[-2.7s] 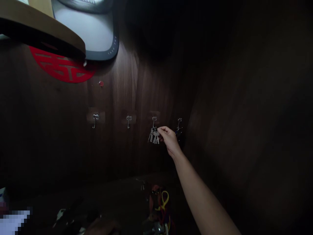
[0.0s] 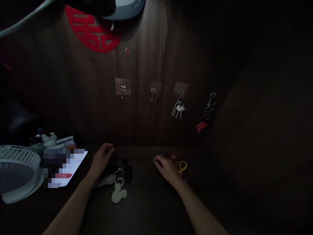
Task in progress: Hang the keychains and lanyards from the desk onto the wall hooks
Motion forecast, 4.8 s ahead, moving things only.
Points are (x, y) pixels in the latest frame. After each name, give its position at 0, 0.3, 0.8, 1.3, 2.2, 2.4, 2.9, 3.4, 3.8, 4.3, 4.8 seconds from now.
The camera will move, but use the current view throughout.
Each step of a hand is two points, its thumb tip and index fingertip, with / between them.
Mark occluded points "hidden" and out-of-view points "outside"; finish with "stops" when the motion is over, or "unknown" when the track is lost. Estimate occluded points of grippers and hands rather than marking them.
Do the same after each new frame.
black keychain with ring and key: (112, 150) (116, 145) (123, 108) stops
brown leather strap keychain: (174, 159) (174, 159) (174, 159) (174, 159) (174, 159) (174, 159) (174, 159) (169, 165) (164, 169) (158, 165) (155, 160)
left hand: (114, 149)/(114, 148) (117, 143)/(115, 142) (126, 108)/(122, 107) (127, 105)/(124, 106) (137, 146)/(136, 146) (142, 161)/(144, 161) (139, 169)/(143, 168) (133, 164)/(139, 165) (152, 185)/(156, 186) (134, 171)/(139, 173) (149, 168)/(150, 158)
right hand: (155, 162)/(152, 164) (155, 162)/(152, 164) (155, 163)/(152, 165) (155, 162)/(152, 164) (158, 165)/(154, 166) (167, 157)/(164, 158) (175, 157)/(175, 157) (169, 162)/(167, 161) (166, 164)/(164, 162) (164, 158)/(163, 155) (156, 164)/(155, 160)

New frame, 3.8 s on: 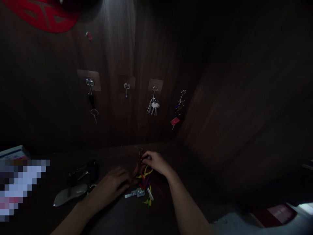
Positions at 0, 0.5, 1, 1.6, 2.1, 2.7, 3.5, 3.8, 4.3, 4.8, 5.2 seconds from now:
brown leather strap keychain: (137, 168) (132, 165) (124, 163) (127, 161) (124, 162) (114, 133) (127, 100) (128, 101) (129, 100) (127, 109) (127, 109)
left hand: (128, 186)/(133, 186) (109, 175)/(115, 176) (124, 170)/(126, 158) (121, 166)/(127, 161) (125, 163)/(125, 170) (116, 133)/(116, 140) (128, 91)/(127, 92) (128, 91)/(128, 92) (127, 96)/(127, 99) (124, 116)/(125, 116) (117, 148)/(120, 147)
right hand: (144, 161)/(142, 159) (140, 156)/(139, 153) (130, 165)/(129, 161) (134, 154)/(135, 154) (130, 158)/(130, 159) (133, 155)/(131, 156) (132, 155)/(131, 158) (131, 157)/(130, 160) (132, 159)/(129, 162) (138, 155)/(135, 156) (140, 152)/(137, 153)

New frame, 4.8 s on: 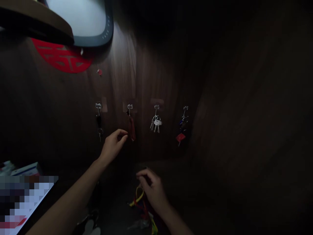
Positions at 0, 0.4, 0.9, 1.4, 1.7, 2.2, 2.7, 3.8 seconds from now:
yellow cord loop with key: (138, 195) (138, 195) (137, 196) (136, 196) (136, 198) (132, 199) (125, 186) (131, 180)
left hand: (127, 135)/(128, 134) (119, 168)/(123, 167) (128, 203)/(132, 200) (128, 201)/(132, 199) (127, 201)/(131, 199) (126, 200)/(131, 198) (118, 185)/(121, 185) (127, 189)/(134, 179)
right hand: (140, 177)/(136, 178) (142, 174)/(139, 174) (141, 176)/(137, 177) (146, 182)/(137, 182) (145, 184)/(136, 186) (138, 196)/(129, 191) (136, 190)/(131, 191) (136, 178)/(135, 169)

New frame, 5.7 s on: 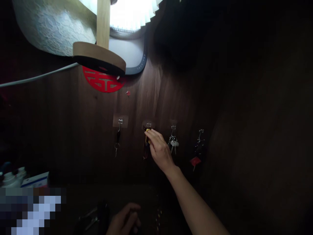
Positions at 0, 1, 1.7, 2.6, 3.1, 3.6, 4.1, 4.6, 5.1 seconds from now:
yellow cord loop with key: (148, 133) (146, 143) stops
red cord loop with silver key: outside outside outside (137, 224) (143, 207) (150, 208) (149, 202) (151, 214) (147, 209)
left hand: (138, 211)/(141, 211) (141, 216)/(142, 215) outside/(158, 232) (128, 196)/(138, 198) (134, 205)/(144, 200) (147, 219)/(153, 218) (143, 215)/(150, 213) (143, 215)/(147, 208) (144, 220)/(143, 200)
right hand: (153, 142)/(144, 131) (157, 179)/(148, 172) (165, 204)/(156, 203) (155, 212)/(147, 208) (146, 215)/(143, 217) (153, 206)/(150, 204) (161, 198)/(160, 182) (167, 197)/(164, 183) (165, 196)/(163, 187)

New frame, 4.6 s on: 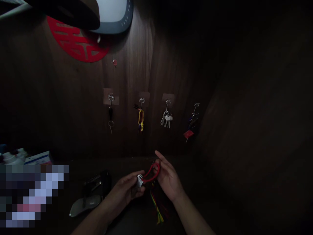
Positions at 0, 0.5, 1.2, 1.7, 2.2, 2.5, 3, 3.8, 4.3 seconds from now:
red cord loop with silver key: (147, 176) (143, 173) (142, 170) (143, 161) (143, 121) (141, 114) (142, 119) stops
left hand: (138, 176)/(143, 172) (140, 180)/(139, 167) (136, 176)/(134, 163) (134, 173)/(134, 167) (133, 171)/(133, 169) (132, 171)/(133, 170) (134, 173)/(135, 172) (137, 183)/(141, 181) (143, 200)/(151, 199)
right hand: (160, 162)/(158, 152) (159, 162)/(157, 156) (155, 163)/(154, 159) (154, 160)/(150, 157) (153, 124)/(140, 118) (148, 115)/(136, 106) (148, 118)/(141, 110) (160, 163)/(153, 161) (153, 174)/(158, 176)

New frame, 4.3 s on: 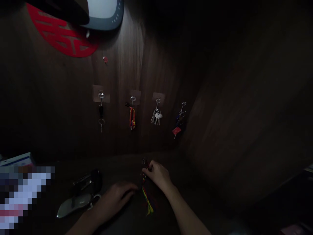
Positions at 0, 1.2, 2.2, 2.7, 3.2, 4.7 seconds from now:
multicolored braided tassel keychain: (145, 185) (144, 167) (139, 165) (139, 163) (139, 164) (133, 121)
left hand: (134, 193)/(141, 191) (129, 173)/(134, 173) (125, 170)/(124, 158) (123, 166)/(123, 161) (127, 169)/(128, 169) (130, 175)/(132, 175)
right hand: (144, 169)/(149, 170) (144, 158)/(144, 157) (138, 168)/(138, 160) (139, 162)/(138, 160) (144, 158)/(139, 160) (138, 122)/(139, 122)

